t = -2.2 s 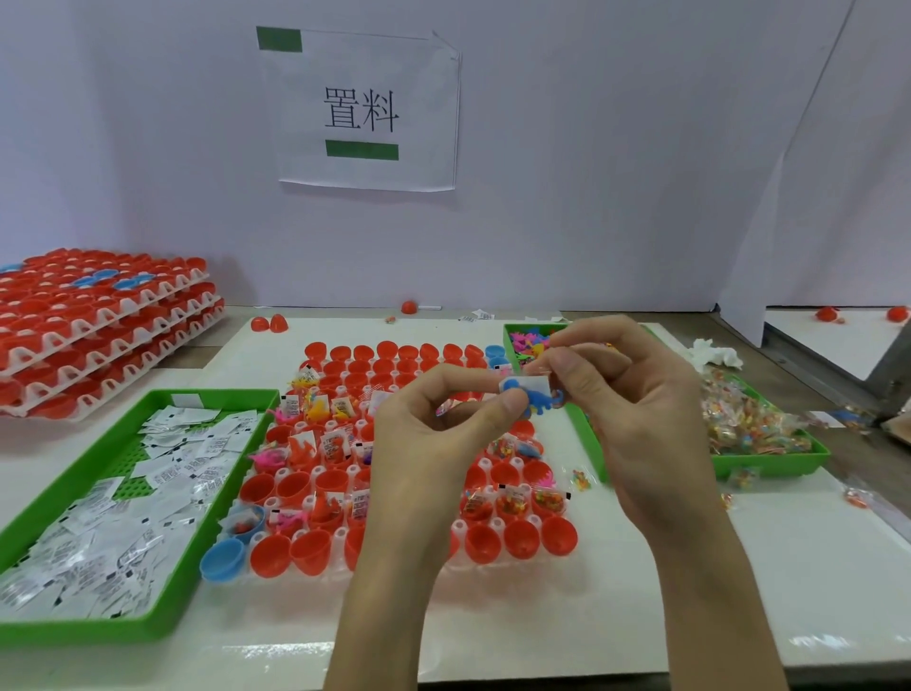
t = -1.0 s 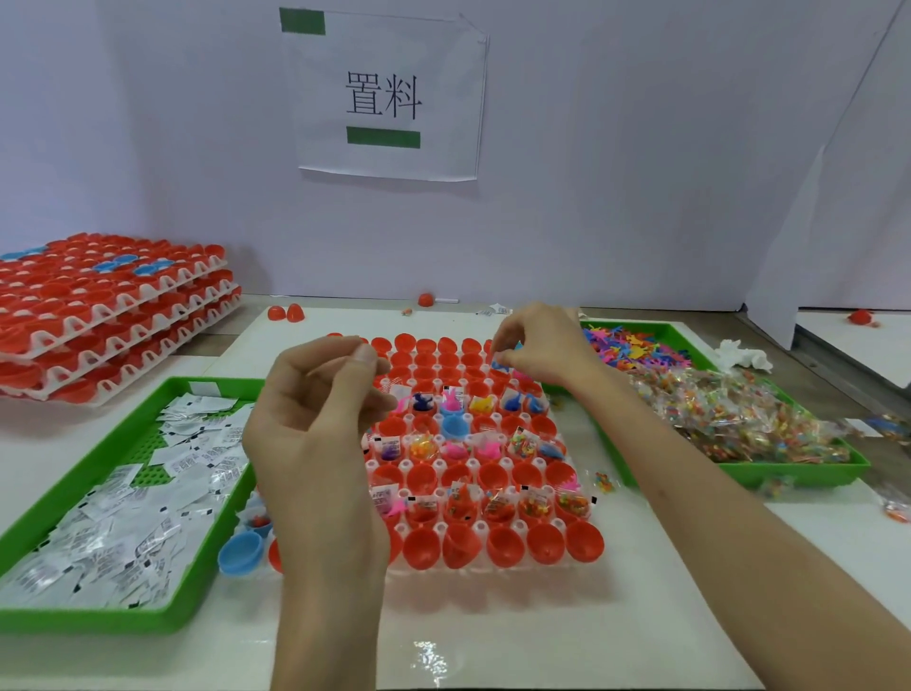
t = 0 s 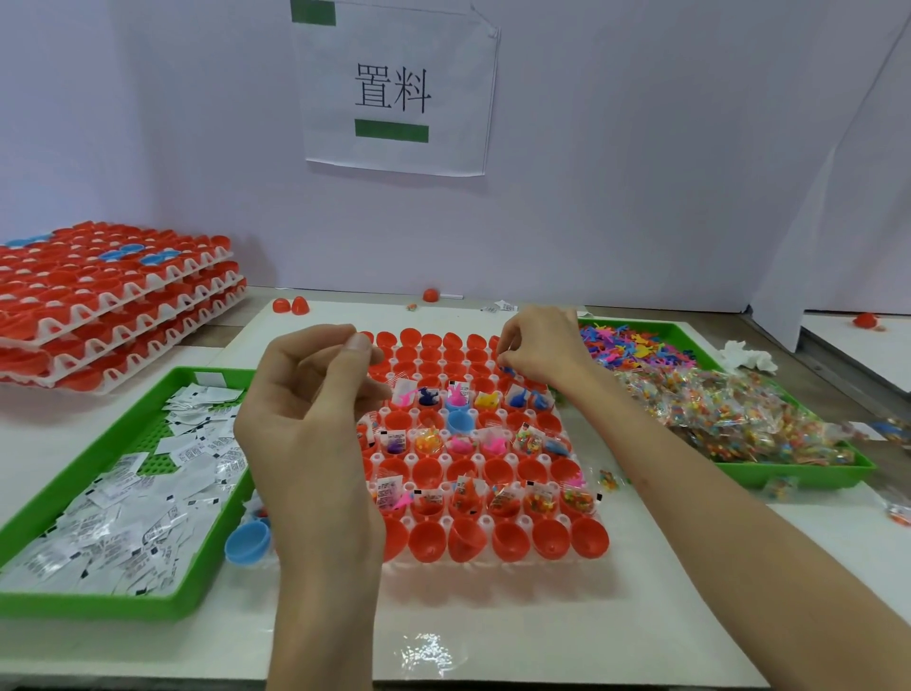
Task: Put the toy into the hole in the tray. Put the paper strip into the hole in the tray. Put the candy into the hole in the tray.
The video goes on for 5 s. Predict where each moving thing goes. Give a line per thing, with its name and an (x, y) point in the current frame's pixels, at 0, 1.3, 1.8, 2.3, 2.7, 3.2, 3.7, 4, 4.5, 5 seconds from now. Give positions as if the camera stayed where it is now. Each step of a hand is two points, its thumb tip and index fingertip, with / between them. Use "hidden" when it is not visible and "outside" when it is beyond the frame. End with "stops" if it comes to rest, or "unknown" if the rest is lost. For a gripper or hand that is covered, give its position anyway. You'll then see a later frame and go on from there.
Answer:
small blue plastic toy: hidden hidden hidden hidden hidden (574, 322) (532, 310) (506, 337) (479, 336) (545, 370)
white printed paper strip: hidden hidden hidden hidden hidden hidden hidden (226, 388) (329, 325) (534, 371)
left hand: (361, 336)/(357, 333) (314, 351)/(309, 347) (301, 351)/(313, 344) (258, 420)/(276, 402) (270, 411)/(265, 408) (253, 397)/(247, 399) (245, 402)/(209, 361) (231, 409)/(223, 409) (345, 324)/(339, 325) (525, 369)/(547, 360)
right hand: (497, 347)/(497, 347) (499, 356)/(497, 350) (556, 316)/(546, 314) (594, 350)/(594, 353) (614, 331)/(604, 342) (575, 331)/(580, 317) (529, 312)/(518, 296) (499, 340)/(496, 325) (465, 340)/(468, 329) (551, 374)/(554, 349)

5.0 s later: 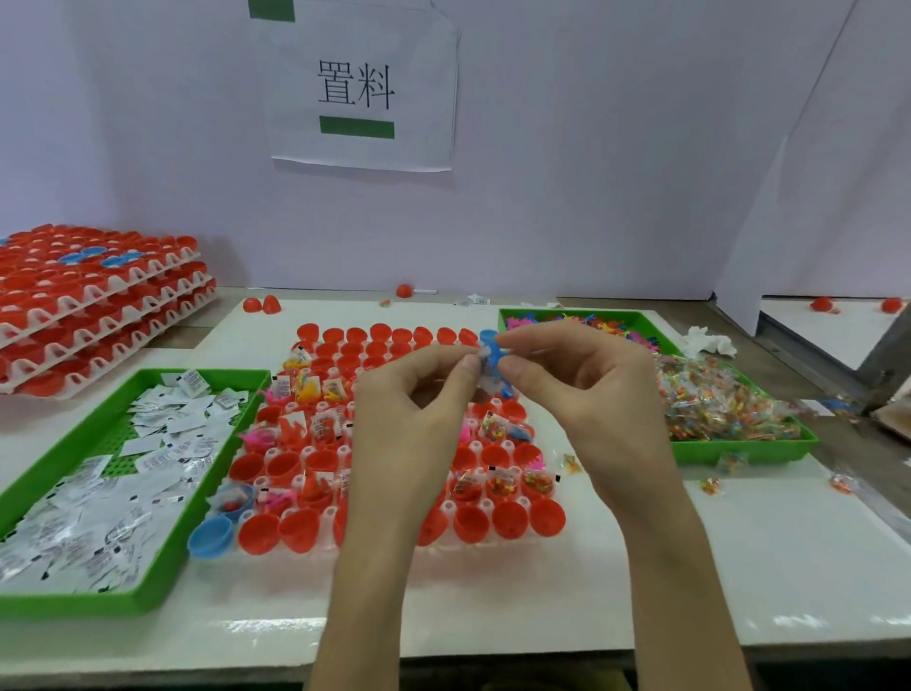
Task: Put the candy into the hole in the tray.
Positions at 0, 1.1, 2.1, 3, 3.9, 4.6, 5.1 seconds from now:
small blue plastic toy: (492, 356) (495, 390) (493, 397) (501, 366) (486, 372) (467, 327) (453, 355)
white printed paper strip: (483, 358) (490, 377) (490, 384) (497, 358) (476, 369) (467, 318) hidden
candy in clear wrapper: hidden hidden (609, 400) (520, 345) (490, 357) (467, 314) hidden
left hand: (476, 356)/(494, 346) (493, 377)/(498, 365) (492, 382)/(497, 368) (508, 362)/(496, 331) (491, 386)/(485, 357) (308, 341)/(293, 336) (297, 358)/(284, 356)
right hand: (499, 360)/(499, 335) (591, 416)/(580, 409) (611, 393)/(611, 393) (525, 352)/(526, 316) (497, 373)/(502, 330) (465, 314)/(463, 309) (441, 342)/(441, 343)

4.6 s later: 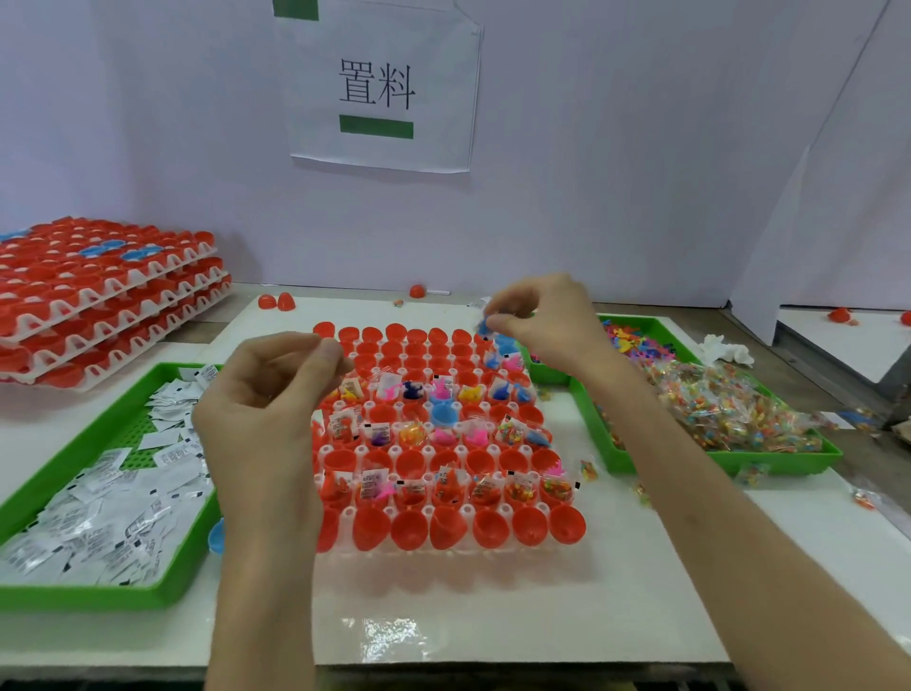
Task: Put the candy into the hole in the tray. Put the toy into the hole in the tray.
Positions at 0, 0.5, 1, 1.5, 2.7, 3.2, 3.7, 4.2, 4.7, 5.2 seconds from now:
small blue plastic toy: (485, 329) (466, 357) (466, 365) hidden (463, 361) stops
small red plastic toy: hidden hidden hidden hidden hidden (585, 329) (569, 310) (549, 304) (512, 352) (520, 370)
white printed paper strip: hidden hidden hidden hidden hidden (205, 378) (210, 337) (485, 328) (505, 344) (529, 382)
left hand: (335, 340)/(322, 335) (323, 357)/(312, 355) (315, 360)/(304, 358) (312, 364)/(302, 364) (226, 441)/(236, 427) (187, 390)/(223, 380) (192, 322)/(198, 308) (481, 328)/(466, 316) (479, 336)/(507, 317) (510, 375)/(510, 339)
right hand: (485, 316)/(483, 311) (458, 344)/(458, 344) (457, 344)/(458, 344) (445, 349)/(451, 344) (585, 349)/(585, 350) (589, 334)/(581, 323) (570, 312)/(569, 295) (557, 307)/(592, 267) (521, 354)/(549, 317) (637, 349)/(635, 333)

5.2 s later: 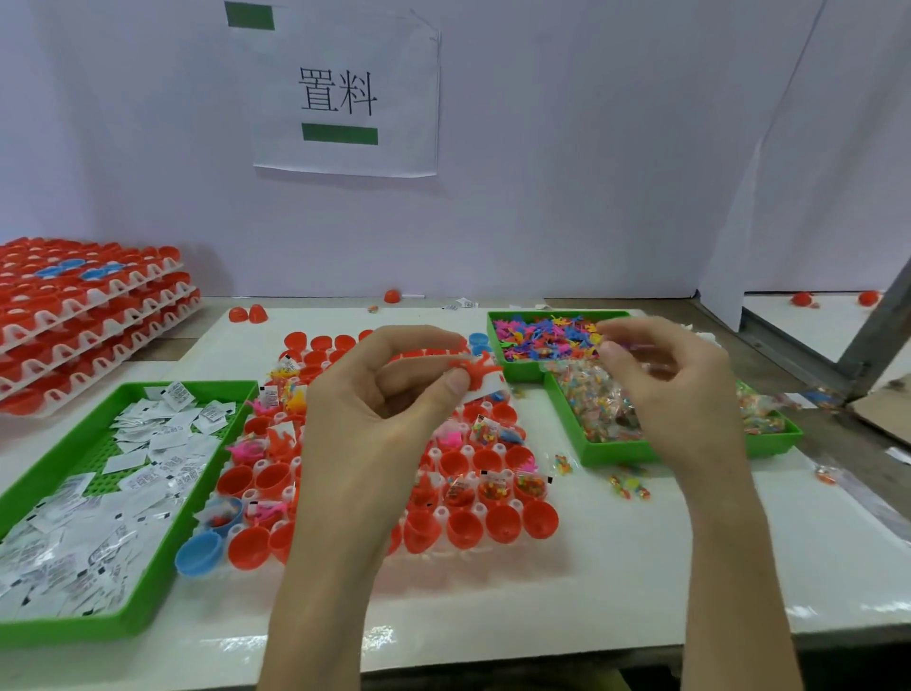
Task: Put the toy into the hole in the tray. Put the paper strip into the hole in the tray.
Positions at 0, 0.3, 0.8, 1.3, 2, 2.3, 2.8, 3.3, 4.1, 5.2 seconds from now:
small red plastic toy: (477, 370) (483, 383) (482, 391) (493, 386) (469, 379) (462, 315) (416, 332) (397, 360) (407, 366) (407, 366)
white printed paper strip: (487, 382) (491, 383) (491, 386) (495, 381) (479, 369) (478, 304) (424, 326) hidden hidden hidden
candy in clear wrapper: hidden hidden (629, 382) (490, 357) (473, 359) (482, 298) hidden hidden hidden hidden
white printed paper strip: hidden hidden hidden hidden hidden hidden hidden hidden (177, 397) (413, 369)
left hand: (469, 376)/(465, 340) (477, 383)/(473, 348) (478, 389)/(470, 362) (487, 386)/(473, 362) (474, 378)/(468, 361) (368, 390)/(362, 371) (196, 449)/(200, 427) (202, 460)/(211, 442) (183, 414)/(189, 405) (404, 369)/(406, 360)
right hand: (598, 344)/(595, 328) (592, 418)/(596, 413) (631, 385)/(634, 383) (505, 365)/(496, 349) (488, 381)/(480, 345) (479, 305)/(483, 287) (422, 329)/(417, 319) (408, 359)/(403, 353) (521, 329)/(516, 326) (543, 307)/(543, 296)

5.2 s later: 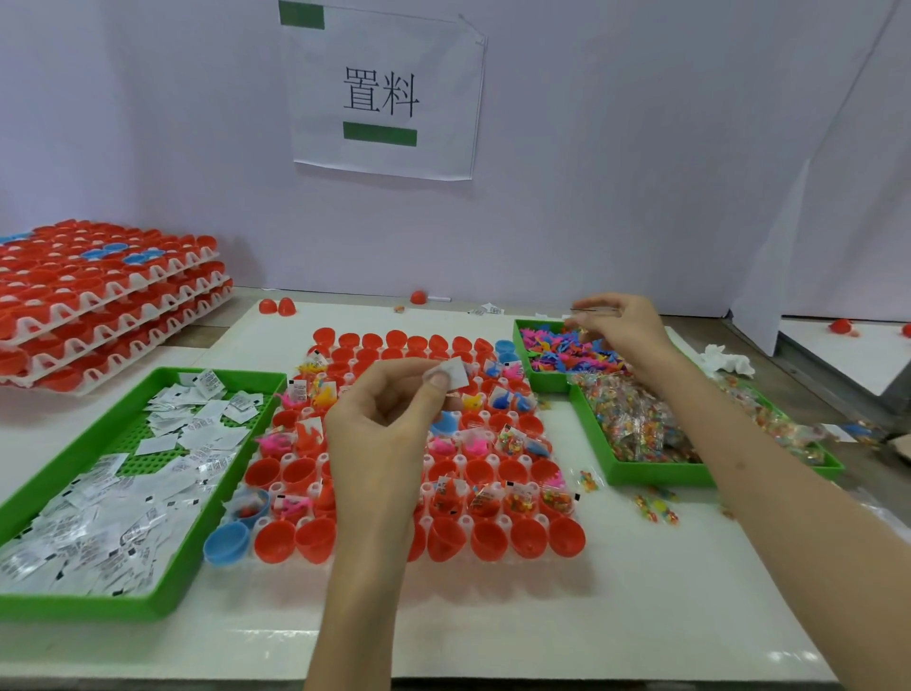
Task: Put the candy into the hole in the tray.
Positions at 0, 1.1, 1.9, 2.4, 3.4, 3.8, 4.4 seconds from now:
white printed paper strip: (450, 375) (508, 403) (489, 409) (487, 387) (519, 422) (514, 394) (423, 355)
candy in clear wrapper: (574, 321) (514, 408) (479, 417) (479, 395) (524, 425) (517, 400) (423, 360)
small blue plastic toy: hidden hidden (550, 354) (548, 336) (539, 440) (511, 383) hidden
left hand: (440, 374)/(443, 365) (499, 404)/(515, 401) (472, 398)/(483, 386) (464, 384)/(473, 369) (528, 420)/(534, 400) (509, 402)/(517, 396) (204, 469)/(208, 438)
right hand: (575, 318)/(575, 307) (492, 419)/(473, 358) (555, 349)/(553, 348) (564, 353)/(563, 348) (544, 430)/(530, 418) (513, 418)/(520, 395) (420, 344)/(417, 343)

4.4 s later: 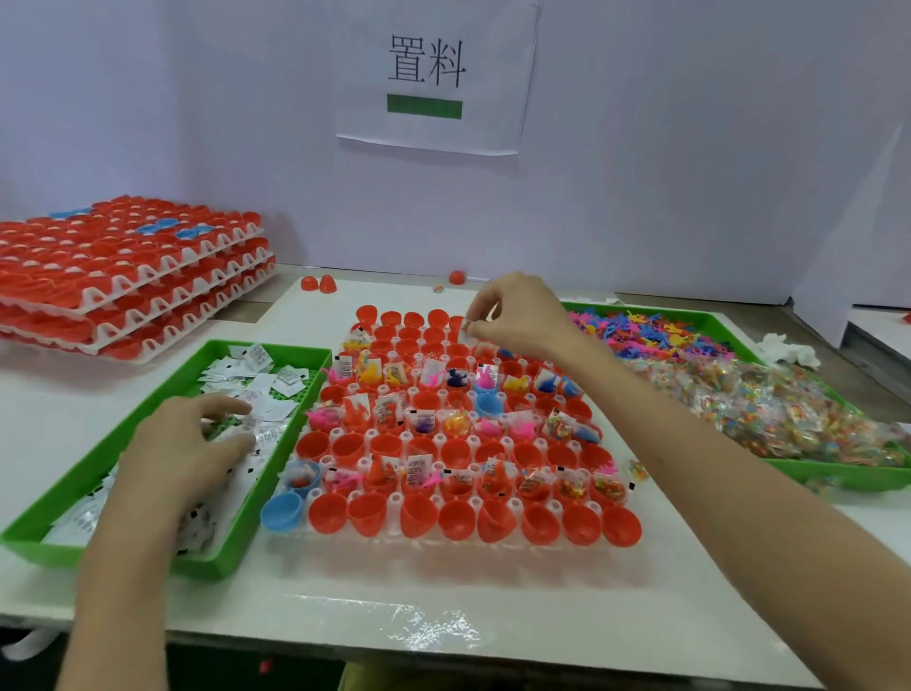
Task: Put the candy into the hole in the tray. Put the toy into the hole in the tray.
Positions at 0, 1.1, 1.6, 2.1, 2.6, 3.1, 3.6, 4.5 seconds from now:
small pink plastic toy: hidden hidden (641, 342) (666, 290) (673, 277) (640, 351) (632, 362) (640, 382)
white printed paper strip: hidden hidden hidden (255, 422) (563, 311) (631, 339) (635, 359) (646, 386)
left hand: (256, 440)/(260, 410) (274, 434)/(279, 424) (271, 443)/(280, 429) (258, 423)/(261, 426) (563, 310)/(551, 292) (634, 345)/(632, 320) (650, 368)/(631, 339) (649, 384)/(639, 359)
right hand: (465, 324)/(462, 323) (573, 301)/(565, 299) (635, 334)/(641, 339) (660, 289)/(667, 292) (698, 276)/(676, 257) (642, 351)/(644, 337) (679, 420)/(685, 416) (685, 423)/(677, 427)

